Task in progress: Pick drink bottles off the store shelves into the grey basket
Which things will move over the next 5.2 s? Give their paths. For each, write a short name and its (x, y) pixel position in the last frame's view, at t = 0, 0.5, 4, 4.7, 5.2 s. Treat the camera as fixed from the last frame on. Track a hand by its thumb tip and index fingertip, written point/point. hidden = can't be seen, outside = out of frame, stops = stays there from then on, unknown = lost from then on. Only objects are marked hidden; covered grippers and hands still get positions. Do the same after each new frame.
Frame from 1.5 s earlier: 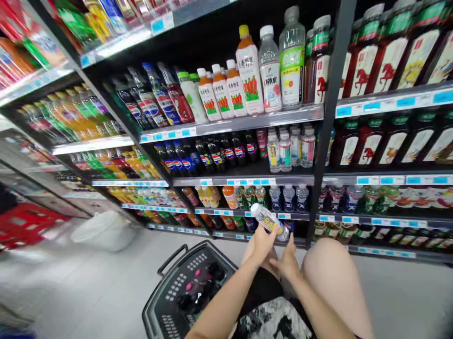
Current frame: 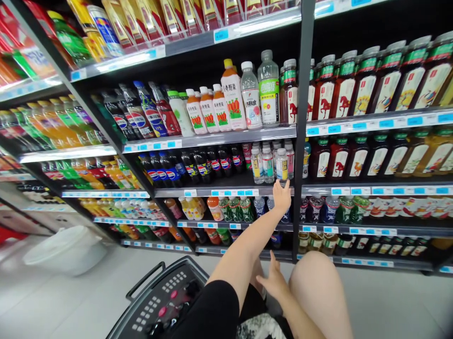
clear bottle with pink label: hidden hidden hidden (229, 254) (240, 275)
left hand: (289, 189)/(289, 180) (293, 185)/(286, 176) outside (199, 269)/(203, 268) (216, 276)/(223, 272)
right hand: (261, 279)/(272, 252) (263, 281)/(266, 255) (279, 318)/(278, 311) (258, 261)/(273, 240) (255, 276)/(256, 261)

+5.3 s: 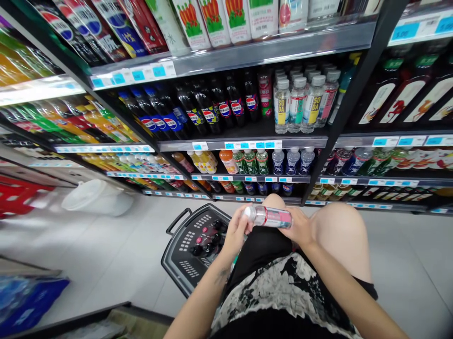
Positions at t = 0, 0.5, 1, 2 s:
clear bottle with pink label: (270, 218) (281, 193) (313, 114) (324, 107)
left hand: (247, 214)/(251, 206) (295, 203)/(285, 197) (329, 125)/(313, 115) (325, 130)/(314, 124)
right hand: (280, 222)/(282, 211) (290, 208)/(293, 201) (283, 213)/(295, 195) (291, 213)/(299, 196)

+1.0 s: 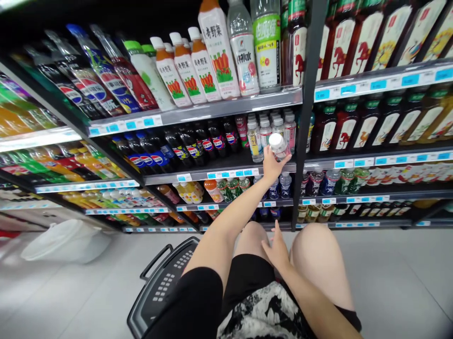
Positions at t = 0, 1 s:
clear bottle with pink label: (278, 147) (289, 139)

